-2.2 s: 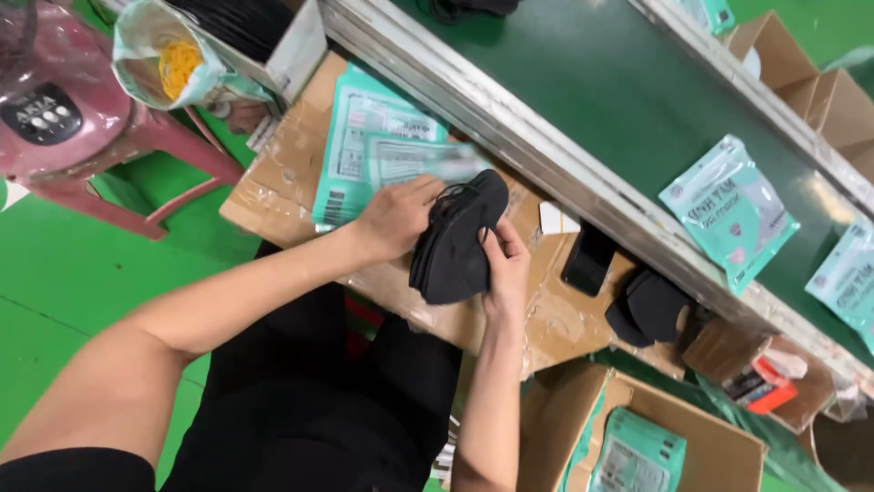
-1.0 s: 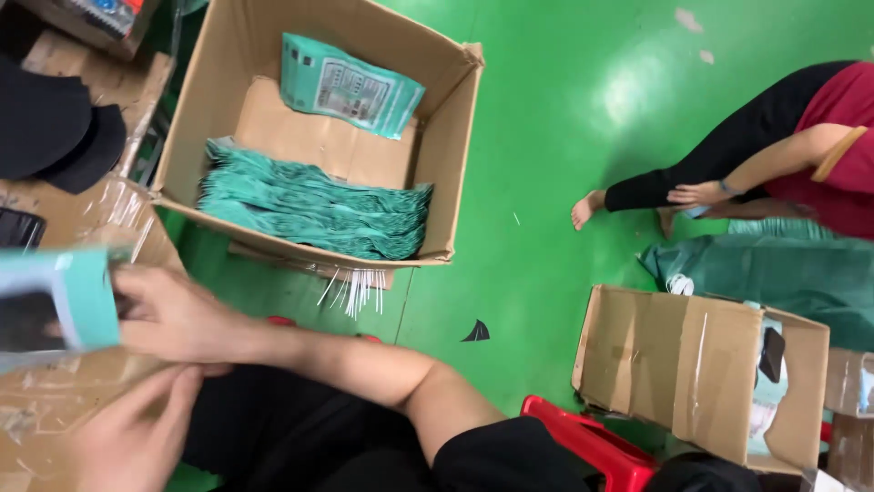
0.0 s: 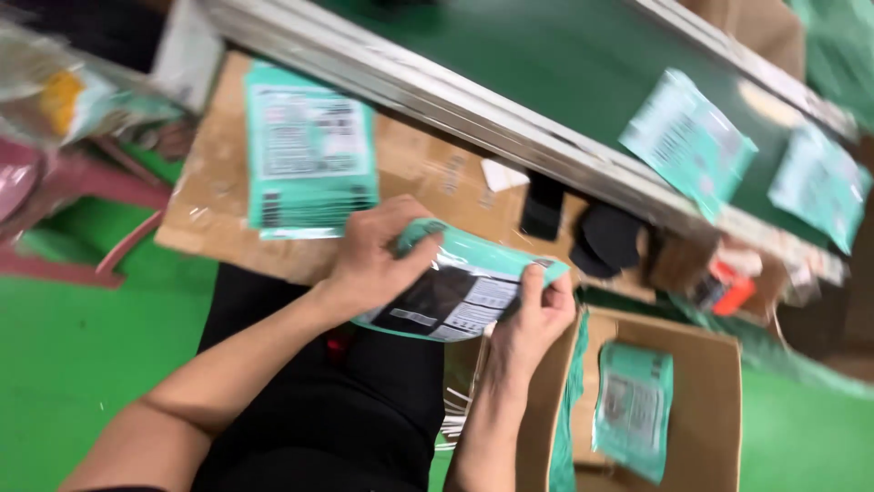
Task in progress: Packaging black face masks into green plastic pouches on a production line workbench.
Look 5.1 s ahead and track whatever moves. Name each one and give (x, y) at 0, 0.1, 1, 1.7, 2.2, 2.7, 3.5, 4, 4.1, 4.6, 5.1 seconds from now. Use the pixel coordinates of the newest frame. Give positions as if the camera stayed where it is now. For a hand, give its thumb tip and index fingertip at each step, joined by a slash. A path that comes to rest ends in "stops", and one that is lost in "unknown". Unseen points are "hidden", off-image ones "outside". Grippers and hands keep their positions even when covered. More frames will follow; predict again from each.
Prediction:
green plastic pouch: (457, 287) (473, 278) (602, 136) stops
stack of black masks: hidden outside (464, 209) (411, 264) (410, 254) (312, 228) (385, 244) (407, 180) (367, 223) (363, 289) (340, 320)
green plastic pouch: (311, 144) (311, 144) (311, 144) (311, 144) (311, 144) (203, 173) (342, 189) (390, 184) (378, 221) (396, 261) (373, 298)
left hand: (439, 235)/(437, 229) (442, 238)/(437, 229) (450, 205)/(464, 198) (401, 282)/(403, 199) (378, 269)/(365, 208) (274, 210)/(271, 195) (362, 247)/(363, 222) (412, 311)/(422, 288) (396, 310)/(404, 287) (356, 244)/(343, 231) (351, 269)/(349, 252)
right hand: (535, 266)/(533, 265) (532, 258)/(533, 258) (490, 253)/(542, 217) (405, 278)/(457, 215) (445, 263)/(458, 241) (351, 209)/(357, 201) (413, 231)/(435, 219) (428, 247)/(429, 239) (425, 262)/(438, 246) (484, 253)/(486, 249) (442, 262)/(447, 250)

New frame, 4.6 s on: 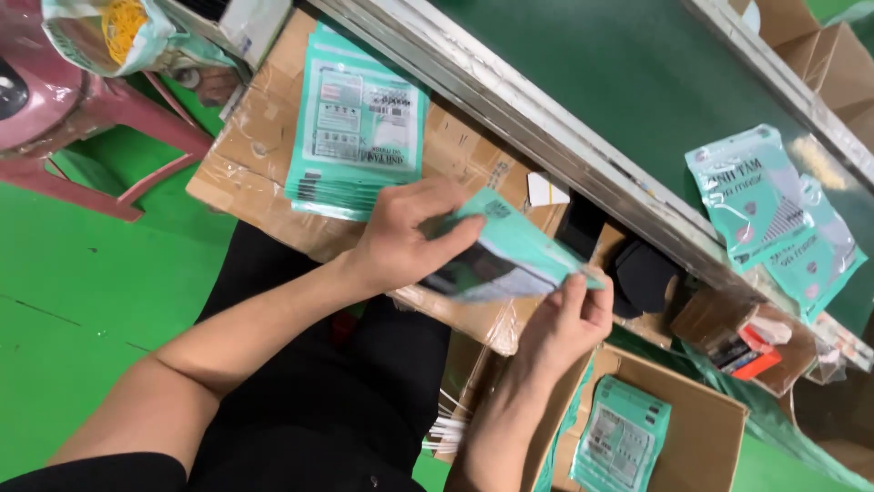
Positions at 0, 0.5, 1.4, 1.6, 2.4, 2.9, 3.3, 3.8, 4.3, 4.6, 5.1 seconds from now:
stack of black masks: (471, 269) (443, 292) hidden hidden hidden hidden hidden hidden hidden hidden hidden
green plastic pouch: (508, 253) (472, 282) (731, 178) stops
stack of black masks: hidden hidden (571, 307) (501, 257) (505, 259) (454, 211) (415, 203) (467, 244) (510, 184) (468, 204) (449, 282)
green plastic pouch: (361, 126) (361, 126) (361, 126) (361, 126) (361, 126) (354, 125) (337, 135) (484, 157) (474, 170) (471, 203) (484, 268)
left hand: (480, 225)/(471, 209) (467, 247)/(467, 231) (519, 290)/(561, 262) (474, 292)/(500, 195) (453, 257)/(467, 211) (373, 183)/(366, 177) (381, 185)/(381, 170) (433, 232)/(430, 207) (459, 245)/(464, 222) (463, 306)/(476, 288) (472, 219)/(471, 206)
right hand: (575, 274)/(577, 271) (531, 270)/(537, 261) (537, 270)/(565, 241) (480, 283)/(547, 231) (511, 272)/(519, 261) (485, 212)/(489, 193) (436, 199)/(444, 184) (490, 237)/(503, 230) (480, 260)/(481, 253) (495, 259)/(513, 248) (579, 280)/(579, 285)

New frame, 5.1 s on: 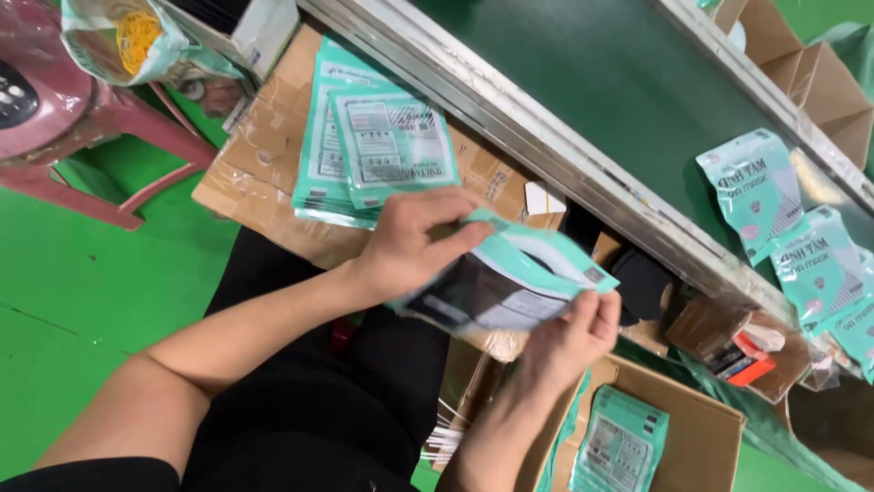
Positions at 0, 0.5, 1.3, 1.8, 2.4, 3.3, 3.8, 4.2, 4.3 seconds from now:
green plastic pouch: (503, 277) (480, 290) (705, 219) stops
stack of black masks: hidden hidden (561, 95) (493, 274) (573, 301) (532, 253) (443, 238) (471, 239) (448, 245)
green plastic pouch: (393, 146) (393, 146) (393, 146) (393, 146) (393, 146) (395, 157) (412, 163) (493, 139) (455, 155)
left hand: (488, 229)/(487, 217) (477, 256)/(474, 243) (589, 127)/(601, 119) (469, 300)/(506, 223) (482, 276)/(491, 181) (403, 205)/(411, 198) (423, 201)/(425, 193) (443, 230)/(440, 207) (435, 202)/(433, 176)
right hand: (587, 288)/(587, 293) (544, 282)/(547, 281) (596, 259)/(655, 237) (471, 296)/(514, 253) (561, 309)/(591, 300) (543, 265)/(551, 253) (463, 234)/(468, 235) (496, 231)/(507, 228) (485, 228)/(505, 216)

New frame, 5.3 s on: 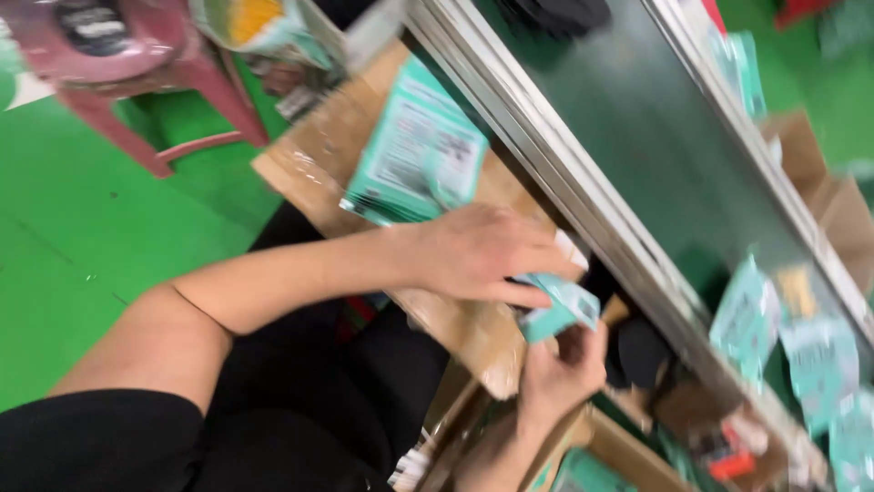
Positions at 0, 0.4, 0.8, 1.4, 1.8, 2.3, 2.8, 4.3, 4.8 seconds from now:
stack of black masks: (517, 294) (532, 304) (493, 327) hidden hidden hidden hidden hidden hidden
green plastic pouch: (557, 306) (575, 301) (546, 327) (837, 289) (800, 297) stops
stack of black masks: hidden hidden (619, 69) (657, 113) (635, 308) (524, 296) (587, 314) (542, 308) (450, 248)
left hand: (544, 297)/(571, 265) (530, 264)/(532, 251) (525, 275)/(508, 269) (622, 149)/(685, 112) (601, 296)/(608, 295) (493, 303)/(524, 266) (528, 316)/(547, 275) (459, 259)/(476, 246) (437, 215)/(437, 211)
right hand: (538, 311)/(570, 302) (603, 339)/(611, 334) (598, 333)/(592, 334) (748, 298)/(787, 315) (592, 324)/(670, 313) (508, 314)/(556, 290) (539, 333)/(635, 328) (532, 327)/(550, 320) (476, 252)/(486, 245)

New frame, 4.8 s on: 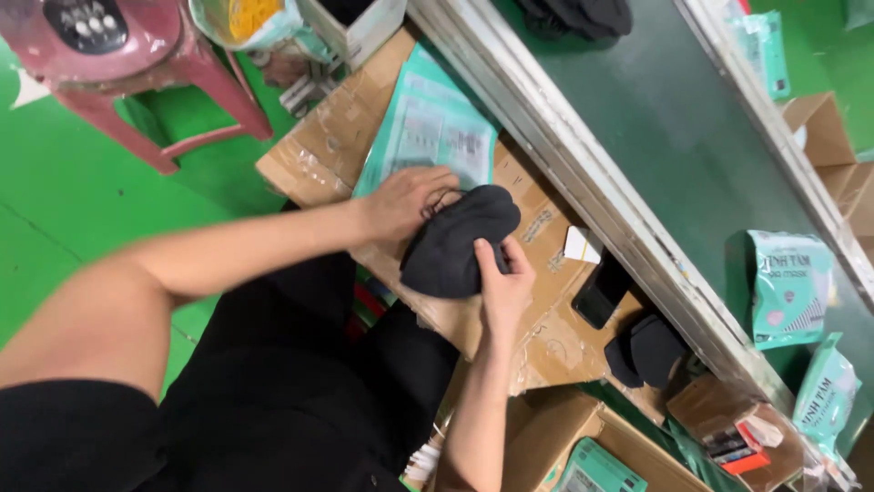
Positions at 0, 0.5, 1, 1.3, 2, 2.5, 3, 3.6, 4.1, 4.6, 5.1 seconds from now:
stack of black masks: (460, 242) (494, 254) (538, 242) (591, 191) (489, 323) (485, 322) (489, 324) hidden hidden hidden hidden
green plastic pouch: (434, 144) (504, 187) (519, 195) (561, 180) (522, 322) (513, 311) (503, 317) (804, 298) stops
stack of black masks: (576, 16) (576, 16) (576, 16) (576, 16) (576, 16) (576, 16) (576, 16) (576, 16) (697, 80) (569, 284) (543, 302)
left hand: (446, 209)/(446, 204) (491, 252)/(496, 243) (507, 254)/(507, 223) (505, 331)/(518, 313) (543, 272)/(527, 263) (527, 274)/(510, 264) (537, 283)/(526, 279) (610, 68)/(642, 49) (641, 105)/(676, 88) (519, 286)/(550, 244) (504, 312)/(542, 232)
right hand: (487, 247)/(496, 239) (503, 246)/(522, 245) (534, 285)/(533, 276) (543, 277)/(540, 268) (613, 341)/(614, 347) (593, 323)/(586, 318) (587, 333)/(574, 337) (745, 313)/(812, 329) (607, 306)/(628, 294) (512, 304)/(586, 285) (511, 308)/(592, 289)

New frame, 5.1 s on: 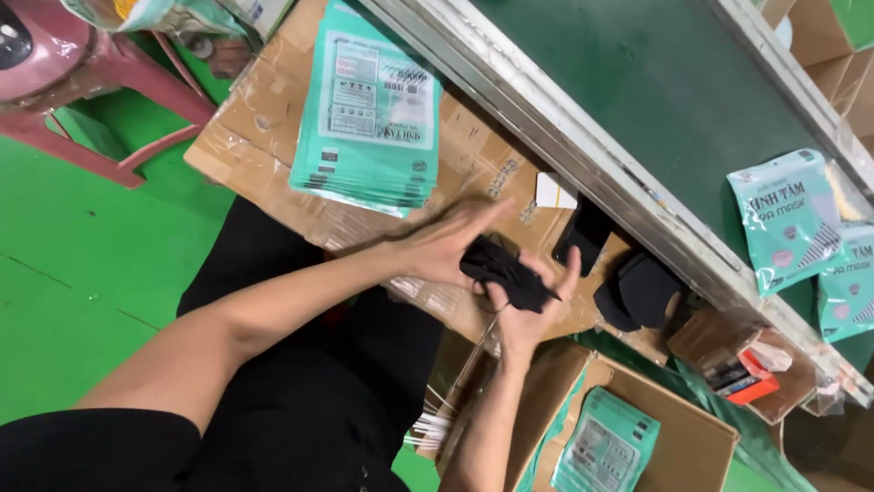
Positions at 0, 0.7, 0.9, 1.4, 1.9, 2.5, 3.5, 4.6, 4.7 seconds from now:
stack of black masks: (508, 273) (483, 206) (429, 195) (474, 248) (505, 194) (457, 266) (594, 255) hidden hidden
green plastic pouch: (371, 109) (382, 109) (372, 117) (531, 147) (484, 133) (503, 262) (632, 241) (760, 206) (760, 206)
stack of black masks: hidden (619, 50) (619, 50) (619, 50) (619, 50) (619, 50) (619, 50) (524, 276) (512, 268)
left hand: (479, 287)/(506, 196) (392, 158)/(395, 150) (407, 167)/(408, 154) (431, 221)/(428, 197) (463, 237)/(467, 218) (485, 254)/(488, 236) (541, 152)/(556, 114) (470, 289)/(502, 211) (466, 291)/(501, 215)
right hand: (487, 281)/(569, 248) (512, 214)/(528, 203) (460, 188)/(471, 172) (504, 240)/(521, 230) (482, 258)/(481, 244) (561, 293)/(578, 283) (662, 273)/(676, 282) (491, 287)/(551, 259) (481, 289)/(537, 258)

